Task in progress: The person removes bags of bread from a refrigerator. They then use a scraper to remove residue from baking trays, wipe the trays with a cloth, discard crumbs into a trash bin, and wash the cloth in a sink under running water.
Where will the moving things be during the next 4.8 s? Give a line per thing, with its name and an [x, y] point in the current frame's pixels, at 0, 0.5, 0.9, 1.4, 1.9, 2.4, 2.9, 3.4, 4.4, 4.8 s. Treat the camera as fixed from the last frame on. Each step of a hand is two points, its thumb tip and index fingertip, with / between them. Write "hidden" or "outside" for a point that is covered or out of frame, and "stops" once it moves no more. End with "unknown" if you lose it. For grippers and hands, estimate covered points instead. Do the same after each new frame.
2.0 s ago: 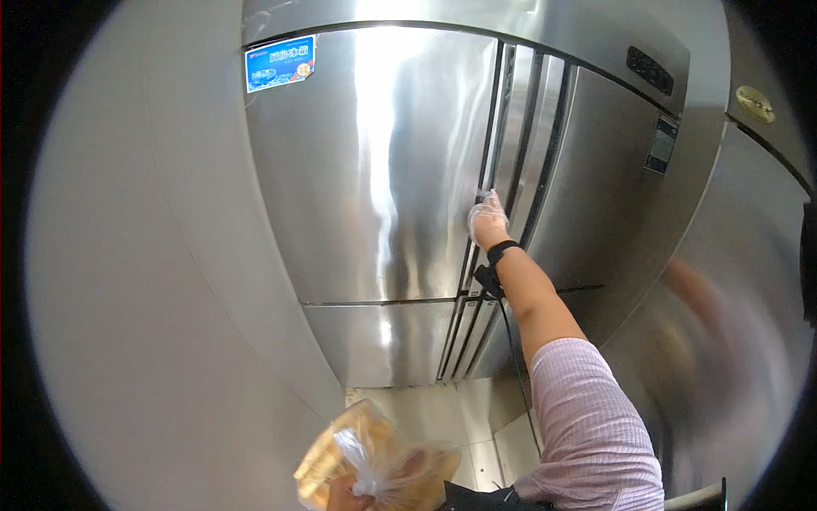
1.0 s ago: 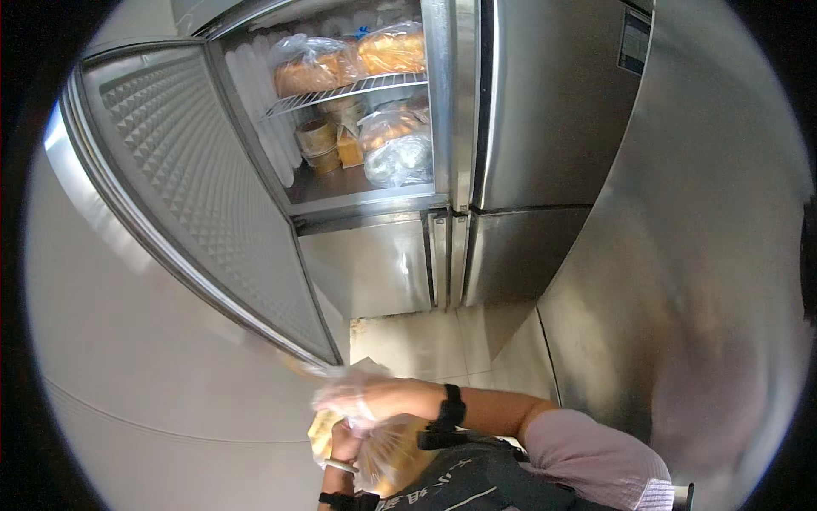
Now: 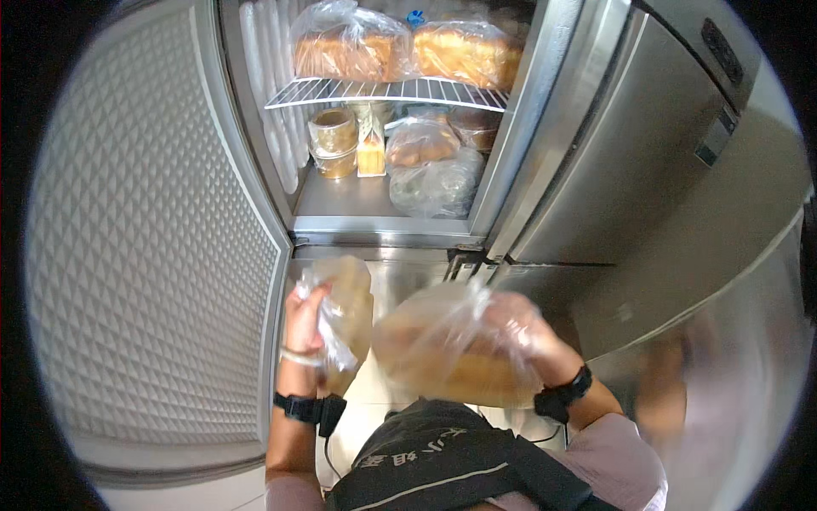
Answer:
clear bag of bread slices: [337, 317] [343, 181] [334, 189] [326, 173] [326, 173] [326, 173] [338, 195] [357, 131] [459, 55] [448, 67]
clear bag with a long bread loaf: [453, 351] [451, 198] [428, 154] [402, 146] [413, 121] [407, 127] [421, 133] stops
left hand: [330, 287]/[333, 276] [337, 155]/[336, 153] [342, 210]/[322, 219] [356, 193]/[371, 194] [383, 161]/[397, 161] [386, 135]/[383, 128] [324, 215]/[331, 217] [323, 188]/[340, 178] [421, 58]/[448, 67] [311, 167]/[297, 146]
right hand: [495, 325]/[479, 312] [494, 177]/[483, 175] [474, 145]/[459, 139] [426, 136]/[418, 129] [397, 139]/[403, 125] [420, 152]/[422, 140] [331, 200]/[333, 197] [381, 76]/[377, 54] [487, 28]/[499, 19] [413, 105]/[420, 88]

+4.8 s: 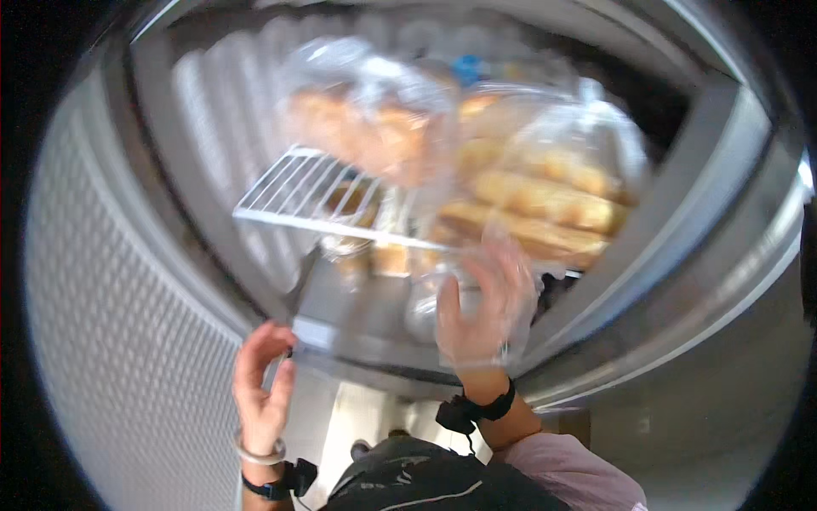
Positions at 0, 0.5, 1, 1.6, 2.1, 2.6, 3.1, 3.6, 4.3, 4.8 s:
stainless steel refrigerator door: [121, 358] [93, 457] hidden hidden hidden hidden hidden hidden hidden hidden
right hand: [456, 280]/[471, 254] [330, 464]/[329, 458] outside outside unknown

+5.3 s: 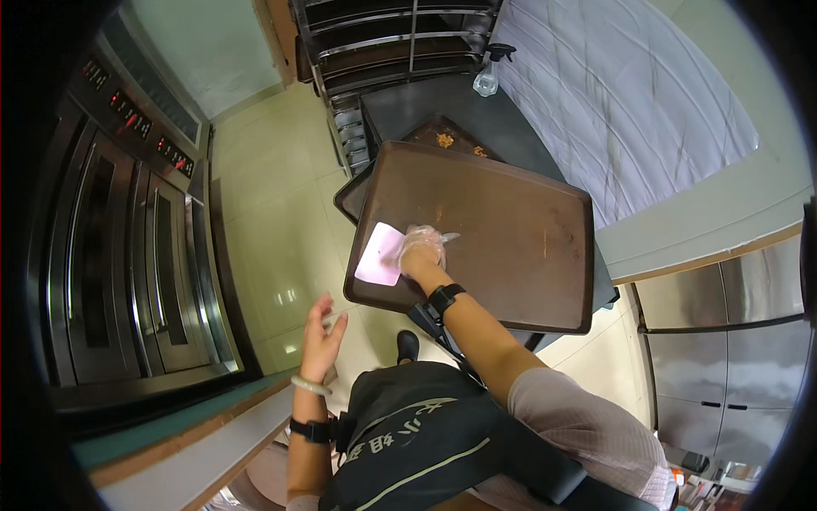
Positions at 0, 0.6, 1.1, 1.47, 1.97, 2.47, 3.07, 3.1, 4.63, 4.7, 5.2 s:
pink plastic scraper: [382, 254] [425, 280] [431, 237] [430, 234] [427, 219] [468, 265] [535, 238] [534, 237] [425, 234] [419, 226] [554, 297]
brown baking tray: [475, 236] [471, 235] [467, 235] [464, 238] [471, 241] [464, 247] [457, 256] [458, 256] [486, 257] [483, 249] [498, 250]
left hand: [343, 315]/[327, 296] [364, 268]/[361, 267] [368, 271]/[366, 271] [364, 271]/[362, 270] [364, 274]/[361, 274] [350, 280]/[346, 281] [339, 283]/[337, 282] [339, 282]/[338, 281] [419, 246]/[418, 235] [410, 236]/[405, 223] [554, 304]/[548, 288]
right hand: [394, 258]/[416, 237] [442, 288]/[432, 269] [447, 246]/[452, 234] [447, 240]/[452, 232] [439, 238]/[436, 233] [482, 280]/[476, 271] [537, 264]/[540, 258] [538, 259]/[539, 252] [574, 376]/[570, 383] [598, 398]/[599, 399] [620, 492]/[620, 499]

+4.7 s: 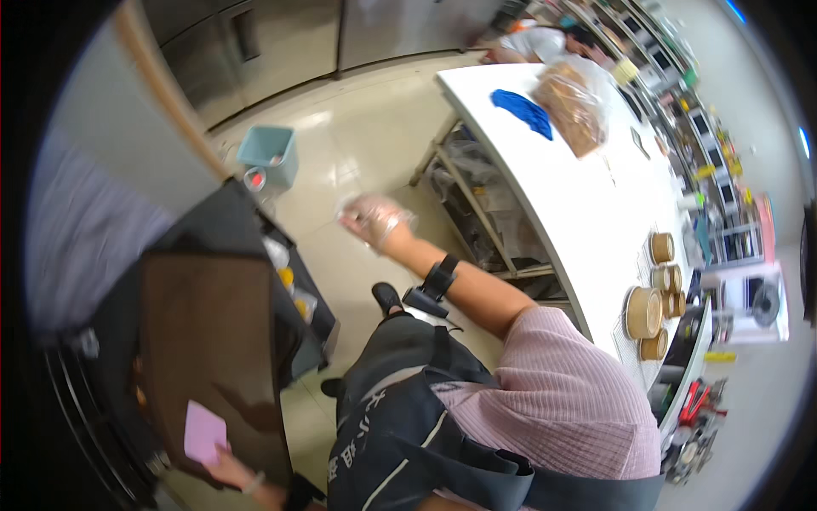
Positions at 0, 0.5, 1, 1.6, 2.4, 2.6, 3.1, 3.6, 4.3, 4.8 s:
pink plastic scraper: [204, 432] [221, 306] [246, 263] [206, 411] [388, 153] [529, 129] [559, 153] [559, 153] hidden hidden
brown baking tray: [211, 351] [199, 359] [199, 359] [199, 359] [199, 359] [205, 369] [218, 362] [199, 467] [192, 503] [199, 502]
blue cleaning cloth: [522, 111] [517, 110] [461, 119] [167, 339] [395, 204] [525, 167] [516, 188] [174, 376] [203, 365] [186, 346]
left hand: [213, 444]/[206, 444] [219, 325]/[210, 323] [257, 291]/[241, 282] [233, 431]/[217, 421] [268, 344]/[271, 330] [269, 425]/[275, 415] [280, 468]/[273, 460] outside outside outside
right hand: [343, 220]/[348, 212] [527, 116]/[537, 114] [464, 127]/[462, 125] [169, 336]/[166, 310] [410, 148]/[396, 154] [543, 134]/[528, 139] [524, 163]/[508, 168] [197, 393]/[181, 355] [184, 364]/[179, 339] [176, 355]/[169, 334]

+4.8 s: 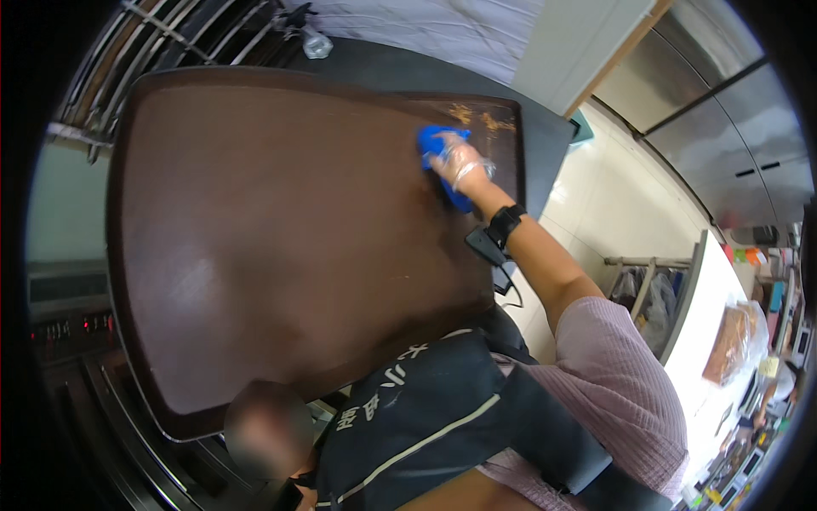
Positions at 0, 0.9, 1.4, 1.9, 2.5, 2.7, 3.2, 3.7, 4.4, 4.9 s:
brown baking tray: [287, 236] [269, 253] [272, 256] [284, 265] [266, 239] [208, 222] [167, 284] [142, 287] [129, 225] [131, 202]
blue cleaning cloth: [444, 156] [406, 188] [431, 118] [455, 217] [472, 204] [426, 172] [207, 189] [136, 204] [127, 142] [104, 207]
left hand: [257, 409]/[238, 378] [262, 405]/[265, 393] [266, 427]/[251, 401] [273, 414]/[266, 403] [271, 400]/[253, 378] [226, 400]/[207, 379] [182, 395]/[192, 390] [176, 393]/[188, 386] [135, 307]/[139, 304] [101, 258]/[104, 250]
right hand: [428, 149]/[438, 134] [407, 232]/[404, 210] [441, 139]/[445, 121] [479, 223]/[476, 202] [450, 208]/[455, 194] [404, 177]/[410, 149] [208, 208]/[211, 188] [142, 204]/[143, 198] [133, 147]/[129, 139] [99, 199]/[109, 180]

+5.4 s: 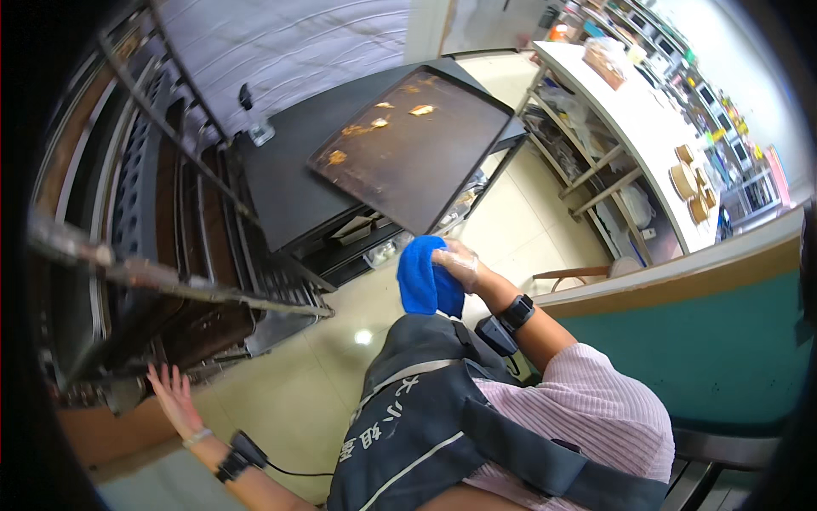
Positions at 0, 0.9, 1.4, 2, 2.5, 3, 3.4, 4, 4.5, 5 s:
blue cleaning cloth: [428, 275] [513, 158] [563, 172] [534, 205] [504, 227] [433, 281] [324, 350] [382, 391] [486, 301] [506, 182]
baking tray with golden crust residue: [411, 147] [450, 130] [421, 150] [414, 147] stops
dark baking tray with crumb streaks: hidden hidden hidden hidden hidden [209, 328] [238, 387] [358, 469] [412, 365] [422, 206]
left hand: [154, 377]/[160, 361] [383, 218]/[370, 222] [386, 237]/[382, 251] [391, 271]/[383, 275] [333, 341]/[340, 337] [256, 344]/[249, 344] [308, 465]/[306, 461] outside [493, 504]/[487, 506] [413, 376]/[412, 375]
right hand: [429, 256]/[421, 257] [507, 130]/[497, 152] [554, 152]/[549, 163] [528, 179]/[521, 193] [493, 203]/[488, 219] [412, 266]/[419, 273] [290, 346]/[309, 350] [355, 396]/[354, 400] [457, 299]/[462, 305] [489, 160]/[483, 170]

